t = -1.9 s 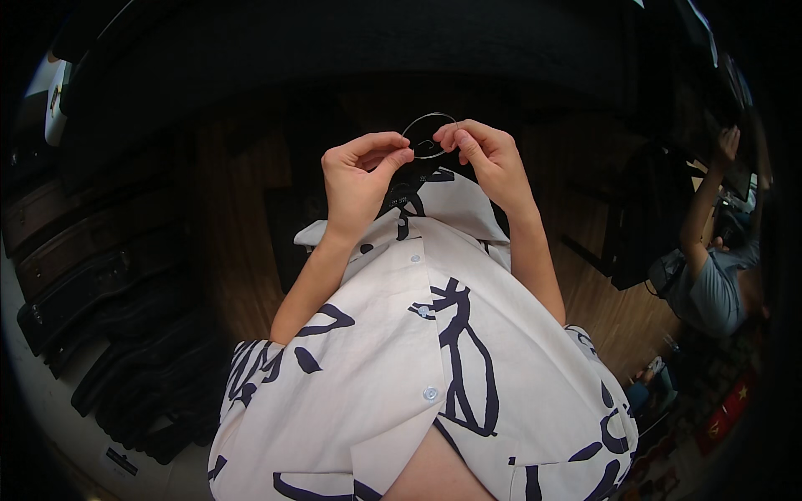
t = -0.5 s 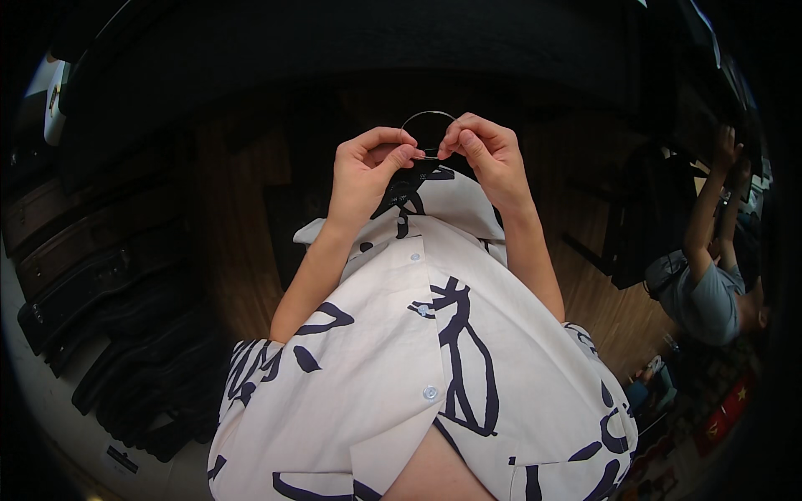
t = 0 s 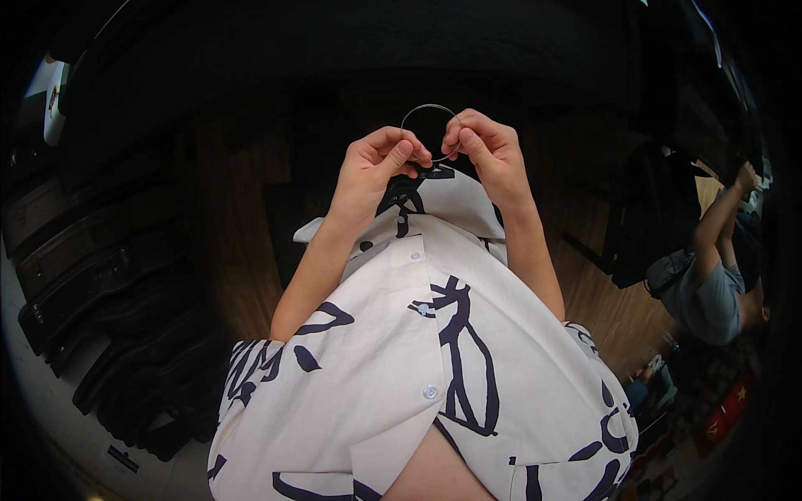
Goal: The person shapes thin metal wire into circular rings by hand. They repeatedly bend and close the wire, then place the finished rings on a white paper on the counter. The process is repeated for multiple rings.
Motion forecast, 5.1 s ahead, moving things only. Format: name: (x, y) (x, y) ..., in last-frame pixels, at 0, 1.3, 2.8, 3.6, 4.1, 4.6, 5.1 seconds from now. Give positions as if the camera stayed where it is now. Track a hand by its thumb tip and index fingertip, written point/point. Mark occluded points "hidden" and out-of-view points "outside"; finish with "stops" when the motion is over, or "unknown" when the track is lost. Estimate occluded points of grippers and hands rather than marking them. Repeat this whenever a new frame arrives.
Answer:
thin silver wire coil: (429, 132) (433, 123) (440, 154) (434, 147) (432, 134) (434, 137) (438, 143)
left hand: (412, 143)/(420, 145) (408, 138)/(408, 131) (429, 173)/(436, 167) (426, 192)/(419, 154) (390, 135)/(386, 127) (406, 150)/(408, 142) (423, 167)/(430, 164)
right hand: (459, 130)/(449, 142) (465, 122)/(450, 135) (447, 136)/(440, 156) (453, 131)/(443, 145) (463, 130)/(450, 141) (457, 132)/(444, 143) (448, 132)/(440, 147)

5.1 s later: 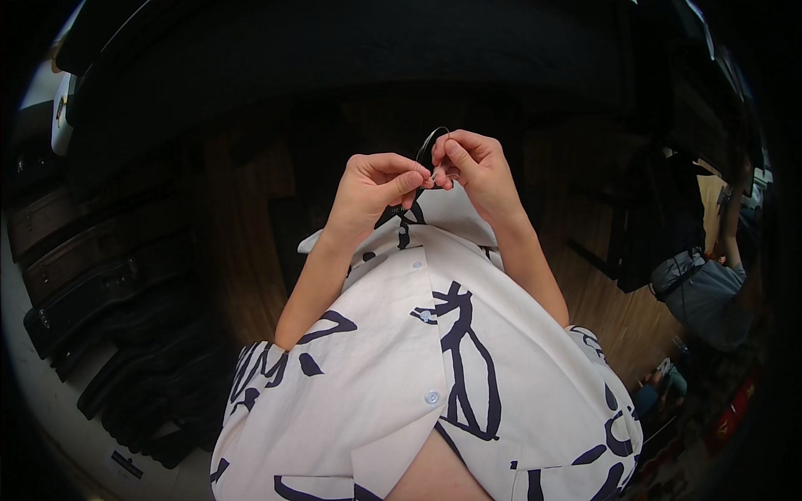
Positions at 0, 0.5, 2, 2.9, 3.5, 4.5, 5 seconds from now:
thin silver wire coil: (435, 153) (439, 155) (423, 140) (431, 151) (414, 149) stops
left hand: (420, 177)/(426, 174) (427, 176)/(430, 188) (407, 150)/(408, 142) (406, 158)/(412, 148) (390, 140)/(388, 131) (402, 145)/(400, 137) (409, 153)/(401, 136)
right hand: (445, 142)/(437, 157) (456, 135)/(446, 148) (458, 142)/(443, 145) (458, 140)/(444, 144) (439, 161)/(432, 164) stops

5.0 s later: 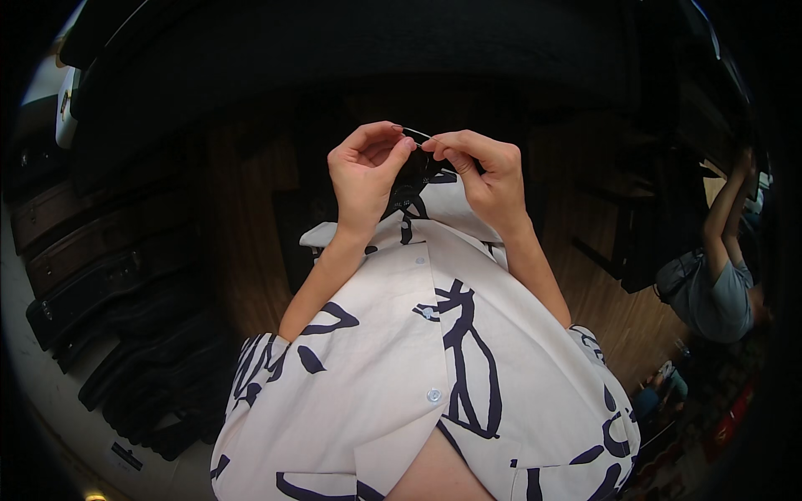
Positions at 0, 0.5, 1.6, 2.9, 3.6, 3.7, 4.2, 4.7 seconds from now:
thin silver wire coil: (417, 138) (426, 139) (430, 138) (436, 124) (445, 135) (447, 138) (471, 158) (456, 144)
left hand: (411, 144)/(402, 127) (410, 145)/(404, 134) (407, 142)/(404, 133) (418, 141)/(416, 135) (425, 156)/(423, 148) (429, 160)/(428, 152) (450, 181)/(453, 175) (440, 169)/(440, 160)
right hand: (443, 148)/(433, 146) (458, 138)/(443, 138) (456, 140)/(450, 141) (469, 129)/(454, 132) (464, 134)/(460, 126) (464, 135)/(461, 126) (470, 132)/(470, 128) (466, 134)/(468, 128)

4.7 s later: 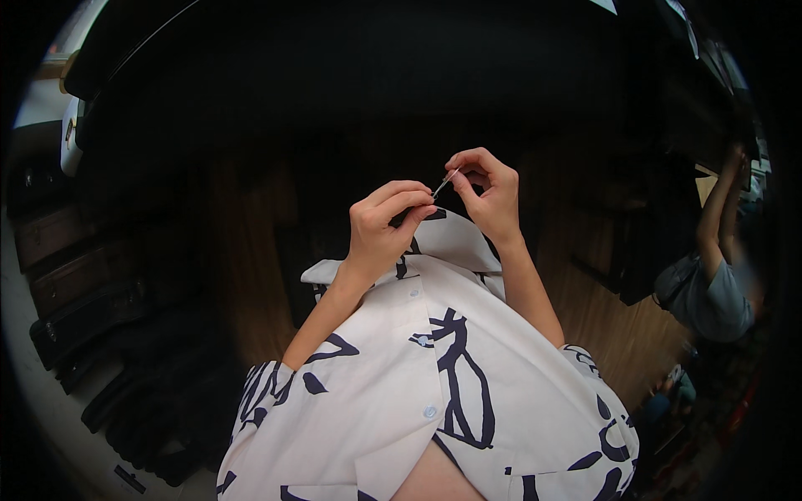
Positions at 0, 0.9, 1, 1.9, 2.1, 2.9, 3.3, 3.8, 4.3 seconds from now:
thin silver wire coil: (445, 182) outside stops
thick bronze wire coil: hidden outside outside outside outside outside outside (468, 23) outside
left hand: (430, 207)/(430, 200) (445, 42)/(445, 47) (445, 42)/(445, 46) (436, 39)/(434, 43) (433, 40)/(430, 42) outside outside (473, 43)/(476, 41) outside
right hand: (453, 171)/(455, 166) outside outside (492, 5)/(490, 6) (494, 20)/(491, 20) (492, 18)/(490, 21) (493, 15)/(491, 11) (497, 26)/(489, 20) outside

